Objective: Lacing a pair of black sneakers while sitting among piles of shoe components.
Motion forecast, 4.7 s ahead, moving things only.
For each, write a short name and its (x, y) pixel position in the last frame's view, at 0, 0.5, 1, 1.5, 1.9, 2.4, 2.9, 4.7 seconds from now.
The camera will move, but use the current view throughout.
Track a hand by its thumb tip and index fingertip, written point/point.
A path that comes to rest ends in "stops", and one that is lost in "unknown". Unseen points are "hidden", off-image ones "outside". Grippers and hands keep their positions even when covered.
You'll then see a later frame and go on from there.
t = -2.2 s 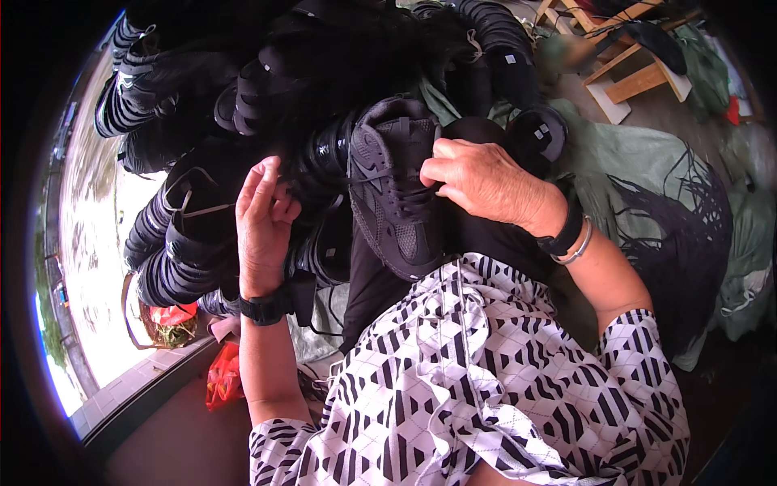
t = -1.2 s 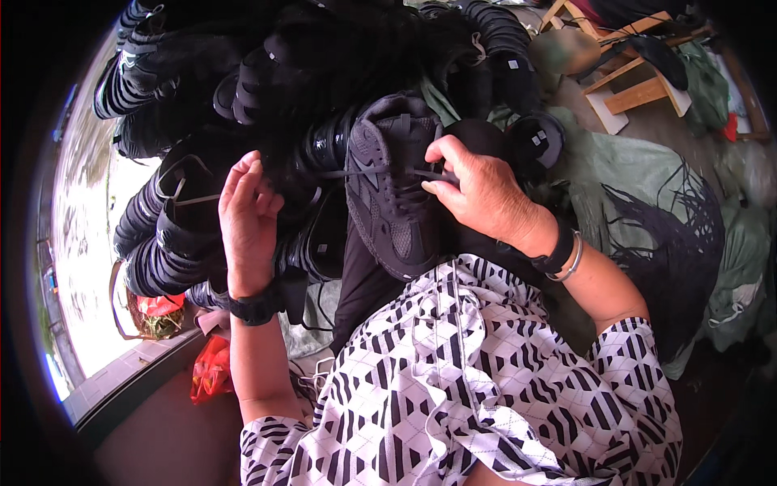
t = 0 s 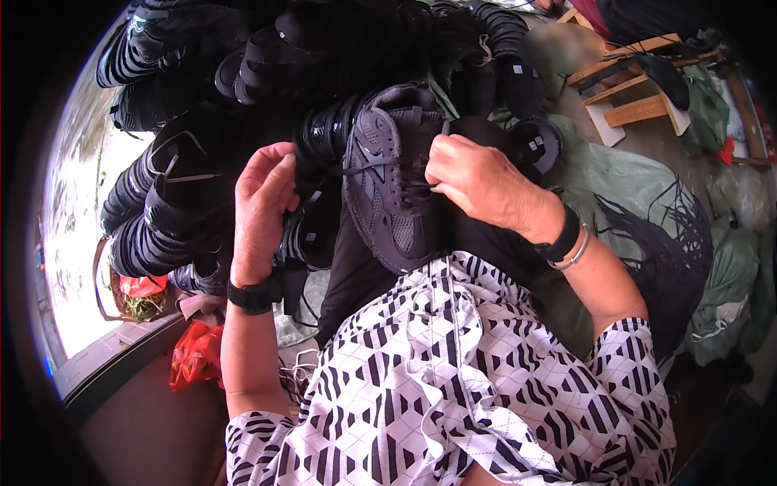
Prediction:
black sneaker: (392, 181) (394, 177) (391, 178) (399, 174) (398, 174) (400, 173) stops
black shoelace: (402, 175) (403, 170) (401, 173) (410, 171) (412, 177) (410, 173) (414, 171) (458, 132)
left hand: (288, 156)/(293, 147) (198, 157)/(195, 140) (268, 169)/(270, 162) (291, 149)/(290, 126) (364, 148)/(370, 158) (373, 165)/(370, 181) (389, 160)/(380, 159) (374, 162)/(398, 137)
right hand: (440, 183)/(443, 178) (452, 210)/(452, 204) (452, 183)/(453, 165) (552, 166)/(543, 148) (452, 162)/(452, 164) (441, 155)/(444, 155) (454, 155)/(450, 150) unknown

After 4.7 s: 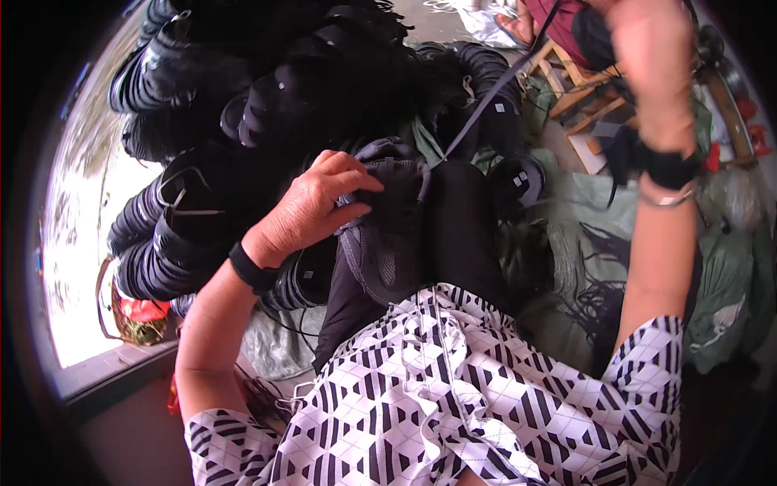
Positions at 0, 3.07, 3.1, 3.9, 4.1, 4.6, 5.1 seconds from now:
black shoelace: (419, 182) (382, 216) stops
left hand: (359, 210)/(377, 187) (243, 181)/(253, 175) (274, 181)/(284, 175) (356, 209)/(352, 220) (358, 204)/(352, 218) (364, 198)/(361, 185) (363, 210)/(360, 198)

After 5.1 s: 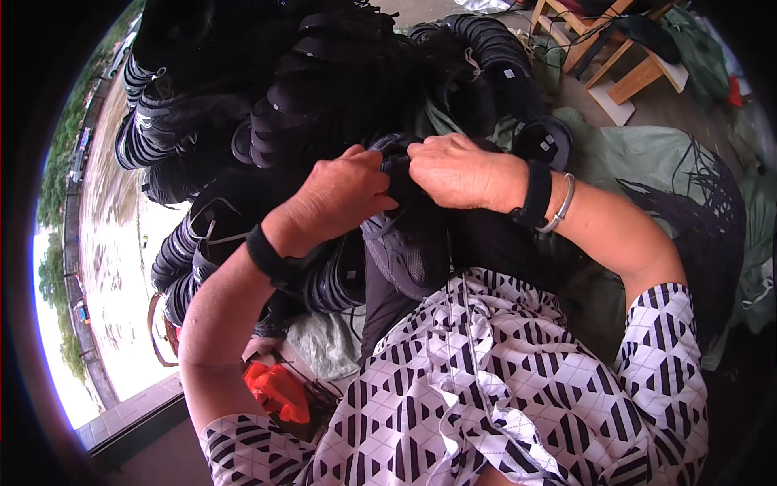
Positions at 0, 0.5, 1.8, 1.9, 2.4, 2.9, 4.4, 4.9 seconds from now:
left hand: (386, 205)/(380, 193) (361, 154)/(370, 165) (294, 174)/(323, 168) (274, 184)/(302, 168) (195, 215)/(206, 184) (289, 201)/(301, 192) (367, 192)/(373, 204) (376, 189)/(378, 203)
right hand: (436, 180)/(434, 180) (375, 172)/(371, 171) (533, 86)/(529, 87) (485, 103)/(476, 103) (449, 173)/(453, 173) (447, 176)/(442, 169) (451, 184)/(454, 180) (428, 165)/(423, 157)

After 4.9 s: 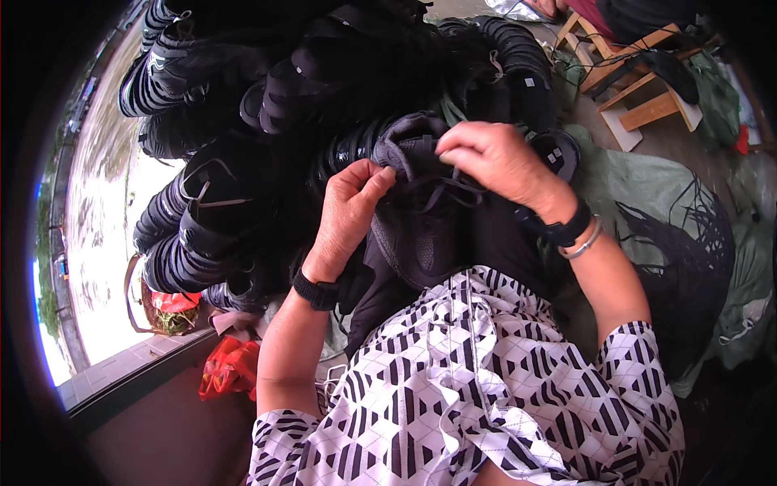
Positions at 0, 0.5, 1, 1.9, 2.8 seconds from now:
black sneaker: (418, 200) (420, 199) (415, 202) (370, 208) (371, 209)
black shoelace: (431, 187) (424, 186) (432, 185) (370, 201) (373, 193)
left hand: (392, 171)/(391, 185) (398, 171)/(386, 169) (393, 162)/(385, 189) (336, 144)/(348, 133) (319, 128)/(358, 141)
right hand: (451, 155)/(446, 146) (418, 167)/(403, 155) (465, 133)/(470, 131) (432, 192)/(409, 159) (399, 142)/(394, 166)

